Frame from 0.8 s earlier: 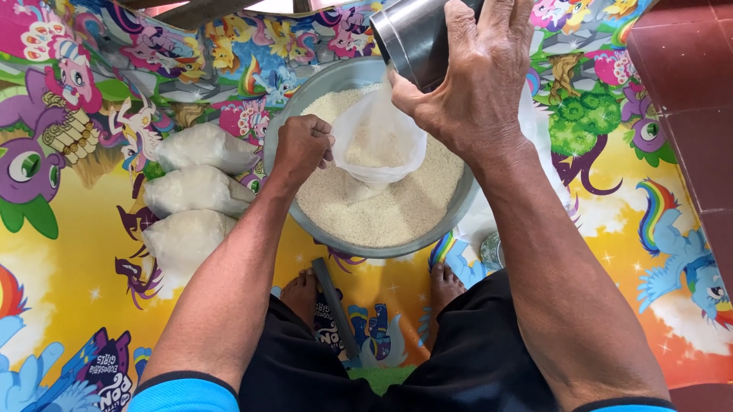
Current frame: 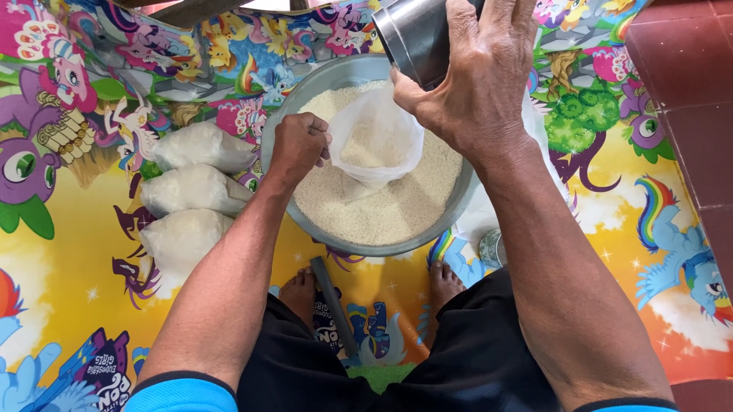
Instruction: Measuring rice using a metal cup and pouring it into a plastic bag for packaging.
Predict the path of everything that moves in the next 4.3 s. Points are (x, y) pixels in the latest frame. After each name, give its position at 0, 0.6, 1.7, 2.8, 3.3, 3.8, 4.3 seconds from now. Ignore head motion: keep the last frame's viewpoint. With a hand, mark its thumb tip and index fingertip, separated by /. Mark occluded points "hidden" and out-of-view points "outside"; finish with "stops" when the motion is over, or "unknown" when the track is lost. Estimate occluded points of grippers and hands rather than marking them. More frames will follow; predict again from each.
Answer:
metal measuring cup: (419, 38) (409, 43) (410, 49) (396, 56) (389, 55) (390, 63) (400, 62)
right hand: (398, 62)/outside (390, 72)/outside (395, 79)/outside (386, 82)/outside (380, 79)/outside (384, 95)/(404, 14) (390, 89)/(413, 9)

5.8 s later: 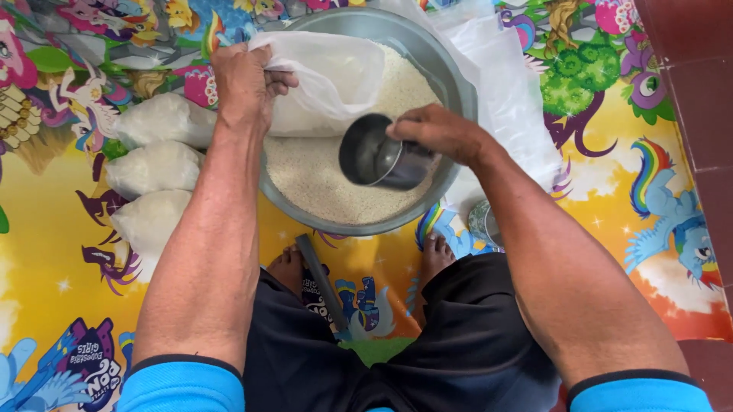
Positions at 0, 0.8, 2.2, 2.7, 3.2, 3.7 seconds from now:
metal measuring cup: (384, 152) (373, 161) stops
open translucent plastic bag of rice: (323, 82) (329, 86) (316, 46) (298, 58) (310, 53) (307, 55)
left hand: (265, 48)/(272, 48) (269, 58)/(280, 62) (225, 25)/(231, 29) (224, 28)/(219, 13) (229, 26)/(239, 22) (320, 128)/(306, 134)
right hand: (395, 135)/(393, 143) (398, 167)/(393, 178) outside (350, 11)/(346, 6) outside (555, 221)/(563, 243)

